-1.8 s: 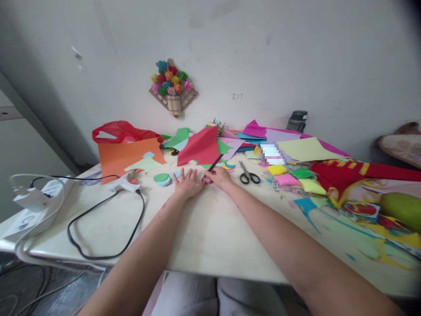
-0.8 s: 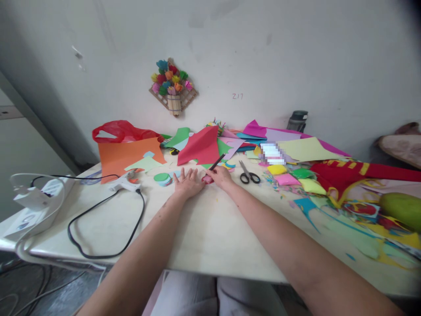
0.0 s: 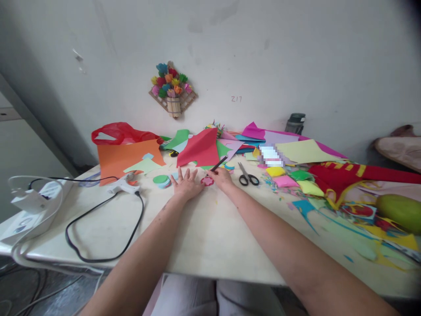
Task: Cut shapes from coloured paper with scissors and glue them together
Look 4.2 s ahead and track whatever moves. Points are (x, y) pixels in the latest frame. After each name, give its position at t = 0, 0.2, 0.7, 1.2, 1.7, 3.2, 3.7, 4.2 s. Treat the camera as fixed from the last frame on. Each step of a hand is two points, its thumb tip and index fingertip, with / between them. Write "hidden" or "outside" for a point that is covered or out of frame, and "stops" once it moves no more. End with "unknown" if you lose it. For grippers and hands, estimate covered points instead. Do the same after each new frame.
dark pencil: (218, 164) (218, 164) (218, 164) (219, 163) (220, 163) (230, 162) (224, 173) (235, 166)
pink paper flower template: (207, 181) (207, 181) (207, 181) (207, 181) (207, 181) (207, 181) (215, 177) (224, 165)
right hand: (207, 170)/(208, 175) (206, 171)/(208, 175) (206, 171)/(208, 176) (208, 170)/(210, 174) (210, 170)/(211, 174) (218, 162)/(217, 167) (216, 173)/(214, 168) (227, 165)/(225, 161)

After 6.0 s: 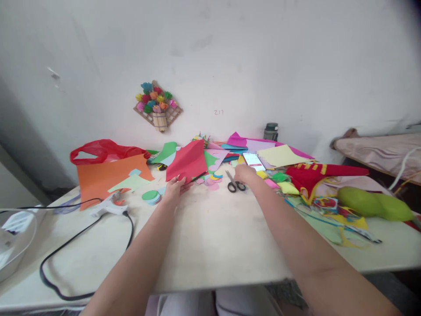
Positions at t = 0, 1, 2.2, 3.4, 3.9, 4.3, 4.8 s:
black-handled scissors: (234, 183) (226, 173) (221, 175) (215, 178) (214, 181) stops
small red paper piece: (184, 183) (195, 178) (203, 180) (196, 177) stops
left hand: (188, 177)/(184, 178) (198, 177)/(199, 174) (207, 183)/(206, 182) (200, 176)/(199, 175) stops
right hand: (237, 179)/(236, 176) (224, 178)/(218, 171) (210, 182)/(211, 172) (206, 182)/(210, 184) (207, 183)/(213, 188) stops

